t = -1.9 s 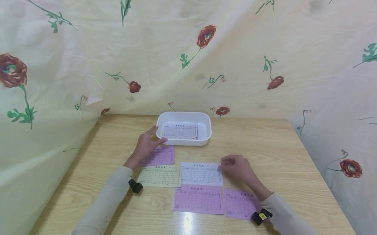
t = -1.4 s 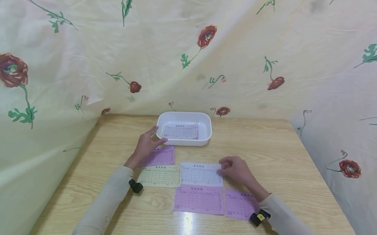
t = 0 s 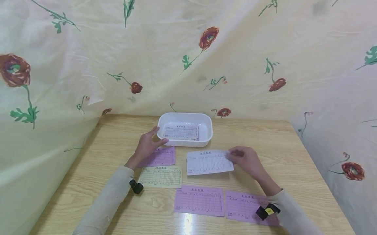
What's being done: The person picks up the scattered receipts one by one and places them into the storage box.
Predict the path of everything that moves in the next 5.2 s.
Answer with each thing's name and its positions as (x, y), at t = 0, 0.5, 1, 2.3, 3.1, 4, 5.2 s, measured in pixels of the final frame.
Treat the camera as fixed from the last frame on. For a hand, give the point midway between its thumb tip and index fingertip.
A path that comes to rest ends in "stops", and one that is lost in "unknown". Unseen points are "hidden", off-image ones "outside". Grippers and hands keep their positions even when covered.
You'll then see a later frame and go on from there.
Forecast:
white receipt: (210, 163) (208, 150) (202, 131) (181, 125) (181, 133) stops
right hand: (233, 155) (234, 144) (228, 128) (203, 120) (201, 120) (230, 123) (278, 174)

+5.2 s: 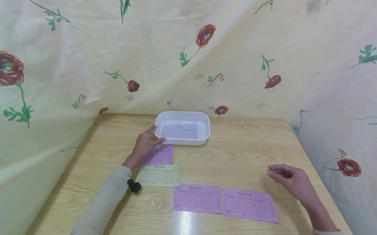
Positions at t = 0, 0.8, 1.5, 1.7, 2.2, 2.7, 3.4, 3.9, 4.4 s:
pink receipt: (250, 205) (250, 205) (250, 205) (252, 203) (252, 201) (252, 200) (253, 184) (242, 163) (218, 145)
right hand: (275, 170) (273, 186) (273, 192) (272, 193) (272, 196) (274, 195) (275, 174) (266, 156) (242, 138)

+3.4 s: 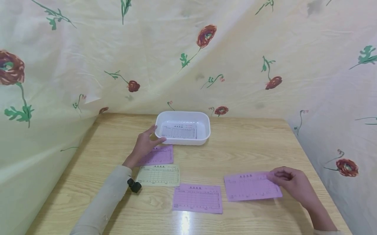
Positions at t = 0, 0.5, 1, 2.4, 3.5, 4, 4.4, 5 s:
pink receipt: (252, 186) (242, 165) (218, 146) (180, 122) (178, 130) stops
right hand: (275, 176) (266, 158) (243, 139) (201, 117) (202, 117) (211, 131) (216, 150) (222, 173)

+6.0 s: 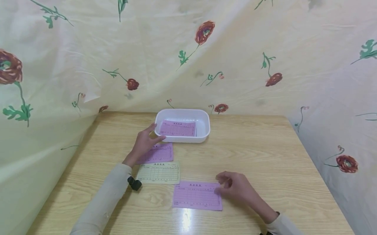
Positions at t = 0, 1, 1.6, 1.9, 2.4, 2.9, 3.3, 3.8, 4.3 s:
pink receipt: (198, 196) (200, 195) (204, 189) (207, 181) (205, 162) (200, 140) (195, 128) (188, 120) (181, 119)
right hand: (222, 186) (224, 189) (229, 181) (232, 174) (232, 157) (226, 135) (220, 122) (213, 114) (204, 114)

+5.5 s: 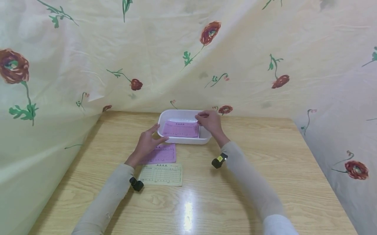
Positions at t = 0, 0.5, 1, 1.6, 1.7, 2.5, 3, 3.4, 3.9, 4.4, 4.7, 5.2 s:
pale yellow receipt: (161, 174) (161, 174) (161, 174) (161, 174) (161, 174) (161, 174) (162, 175) (168, 174) (178, 168) (182, 149) (184, 136) (186, 118)
right hand: (203, 116) (206, 119) (200, 140) (191, 159) (190, 161) (185, 167) (187, 171) (191, 169) (203, 159) (208, 144) (210, 132) (211, 115)

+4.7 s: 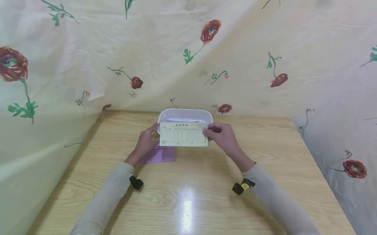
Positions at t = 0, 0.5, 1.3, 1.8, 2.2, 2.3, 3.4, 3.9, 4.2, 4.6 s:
pale yellow receipt: (184, 134) (186, 117) (181, 122) (180, 127) stops
right hand: (210, 131) (211, 114) (201, 118) (200, 122) (200, 120) (201, 119) (195, 125) (187, 142) (183, 147) (181, 148)

